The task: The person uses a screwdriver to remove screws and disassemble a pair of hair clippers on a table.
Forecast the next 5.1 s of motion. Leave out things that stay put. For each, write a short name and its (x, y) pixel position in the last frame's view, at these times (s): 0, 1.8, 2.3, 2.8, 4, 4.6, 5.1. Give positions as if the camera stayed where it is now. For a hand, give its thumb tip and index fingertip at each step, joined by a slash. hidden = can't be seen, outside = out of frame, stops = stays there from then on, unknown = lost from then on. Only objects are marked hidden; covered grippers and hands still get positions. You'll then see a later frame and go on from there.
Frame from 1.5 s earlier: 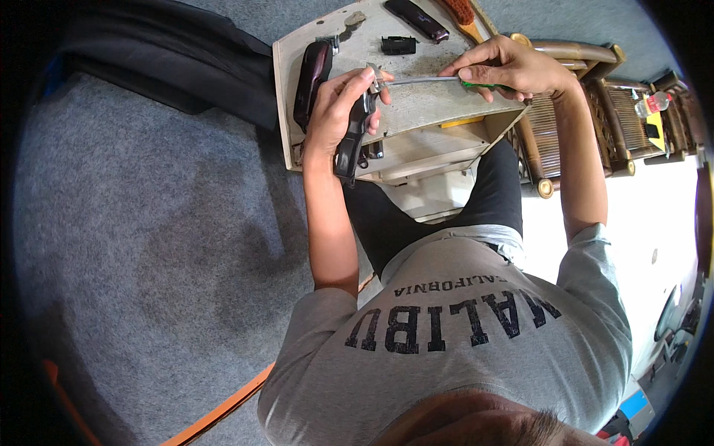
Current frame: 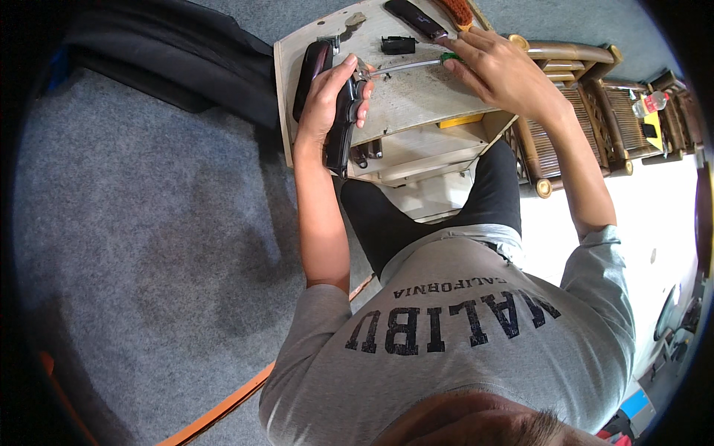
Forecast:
green-handled screwdriver: (437, 61) (432, 73) (430, 77) (438, 72) (440, 82) (441, 76) (437, 70)
right hand: (449, 70)/(439, 38) (443, 86)/(450, 68) (436, 87)/(446, 77) (448, 83)/(451, 73) (452, 93)/(449, 82) (448, 83)/(443, 75) (445, 79)/(460, 65)

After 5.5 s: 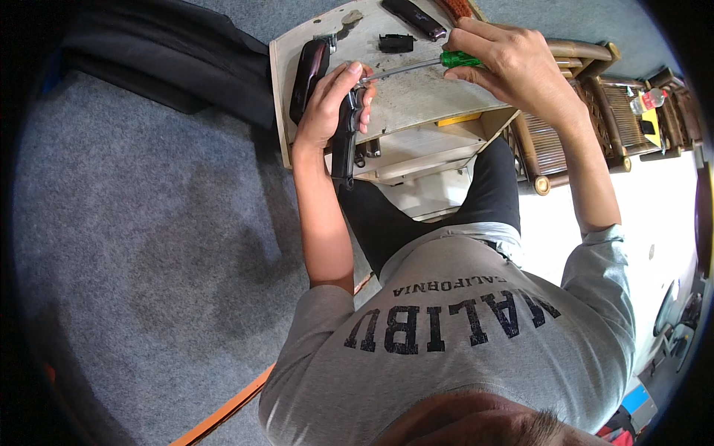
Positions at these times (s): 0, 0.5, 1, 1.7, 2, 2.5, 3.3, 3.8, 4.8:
black hair clipper: (346, 133) (345, 134) (342, 128) (339, 120) (330, 114) (343, 96) (343, 112) (343, 112) (337, 122)
green-handled screwdriver: (437, 61) (437, 61) (437, 60) (434, 57) (426, 53) (425, 58) (428, 60) (425, 70) (413, 47)
right hand: (454, 73)/(451, 42) (448, 70)/(451, 40) (449, 70)/(451, 42) (443, 67)/(444, 42) (433, 63)/(438, 39) (428, 70)/(435, 54) (432, 69)/(427, 55) (439, 80)/(420, 60) (397, 65)/(392, 53)

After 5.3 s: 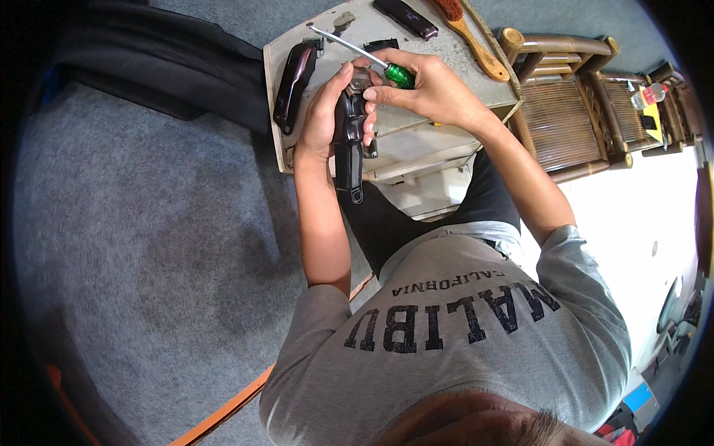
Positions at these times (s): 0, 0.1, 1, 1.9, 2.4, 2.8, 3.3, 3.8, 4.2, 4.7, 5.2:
green-handled screwdriver: (384, 66) (382, 67) (420, 37) (410, 47) (395, 62) (386, 64) (385, 65) (383, 70) (393, 65) (430, 31) (414, 49)
flat metal clipper blade plate: (360, 79) (362, 80) (385, 49) (398, 72) stops
small shiny metal clipper part: hidden hidden hidden hidden hidden hidden hidden hidden (373, 81) (398, 42) hidden
left hand: (344, 64)/(375, 75) (343, 66)/(375, 79) (344, 63)/(379, 89) unknown
right hand: (368, 97)/(362, 69) (368, 99)/(363, 71) (397, 49)/(407, 46) (402, 64)/(420, 47) (371, 79)/(372, 67) (361, 89)/(371, 71) (366, 88)/(381, 76) (370, 87)/(384, 79) (381, 80)/(392, 77) (404, 43)/(417, 45) (417, 63)/(423, 49)

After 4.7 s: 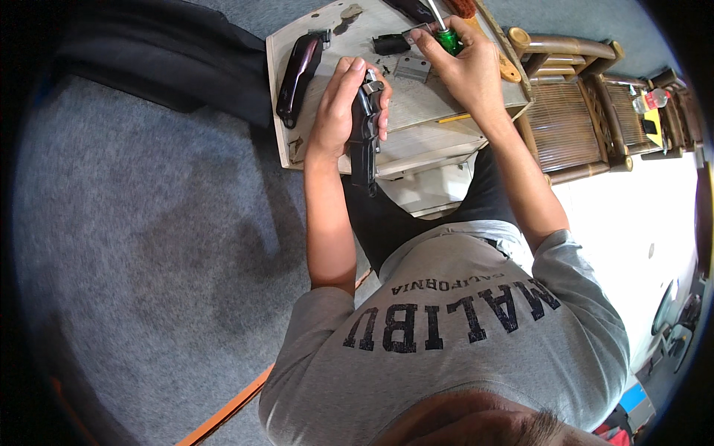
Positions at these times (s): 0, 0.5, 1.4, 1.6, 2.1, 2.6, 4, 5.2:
green-handled screwdriver: (442, 28) (424, 45) (419, 52) (410, 69) (401, 70) (404, 72) (422, 67) (392, 69)
small shiny metal clipper part: (409, 37) hidden hidden hidden hidden hidden (429, 40) (429, 40)
left hand: (357, 62)/(375, 76) (356, 62)/(379, 77) (355, 62)/(378, 76) (354, 61)/(378, 74) (358, 64)/(380, 78) (354, 64)/(378, 77) (340, 59)/(369, 62) (363, 74)/(382, 70)
right hand: (415, 38)/(427, 41) (427, 59)/(433, 45) (407, 66)/(413, 49) (386, 83)/(390, 63) (382, 93)/(388, 74) (386, 95)/(395, 78) (395, 84)/(395, 59) (377, 98)/(376, 73)

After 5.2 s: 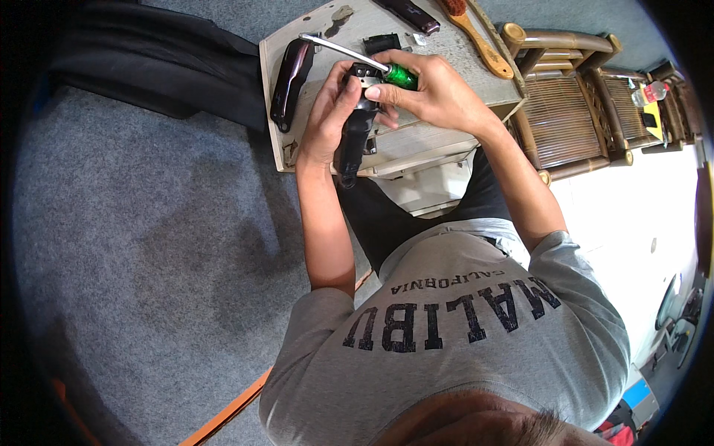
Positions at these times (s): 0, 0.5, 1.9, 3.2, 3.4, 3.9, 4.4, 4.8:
black hair clipper: (356, 126) (336, 123) (324, 133) stops
green-handled screwdriver: (384, 69) (416, 37) (419, 86) stops
left hand: (353, 75)/(373, 71) (308, 69)/(355, 69) (312, 81)/(335, 73) (319, 84)/(336, 76) stops
right hand: (369, 99)/(368, 74) (416, 45)/(403, 31) (430, 101)/(417, 87) (429, 102)/(417, 88) (428, 102)/(415, 89) (428, 87)/(415, 86) (430, 87)/(417, 86) (429, 94)/(416, 88)

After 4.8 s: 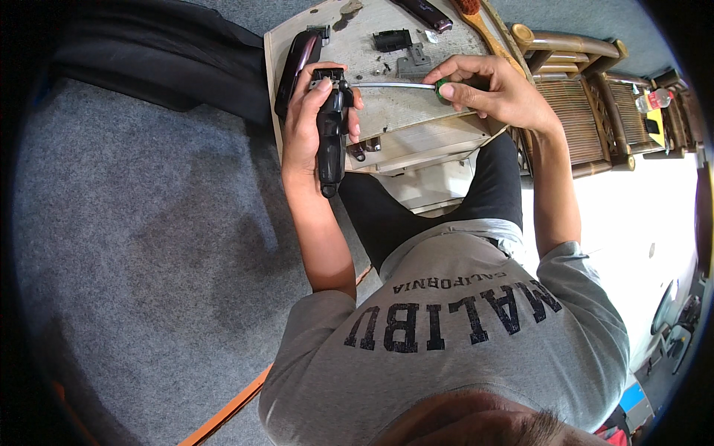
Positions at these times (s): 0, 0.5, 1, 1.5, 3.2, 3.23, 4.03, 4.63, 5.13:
black hair clipper: (332, 132) (337, 130) (338, 130) (336, 130) (331, 113) stops
green-handled screwdriver: (432, 86) (435, 81) (436, 83) (434, 86) (433, 67) (432, 64) (435, 70) (433, 73) (428, 66)
left hand: (327, 79)/(344, 71) (333, 81)/(344, 70) (336, 83)/(348, 71) (336, 79)/(347, 70) (337, 59)/(350, 56) (336, 57)/(350, 54) (341, 60)/(351, 57) (336, 61)/(353, 58) (328, 58)/(346, 54)
right hand: (440, 93)/(426, 86) (438, 77)/(439, 94) (441, 82)/(442, 89) (438, 93)/(432, 76) (437, 79)/(457, 63) (438, 78)/(457, 62) (440, 80)/(458, 66) (442, 78)/(447, 62) (425, 78)/(427, 57)

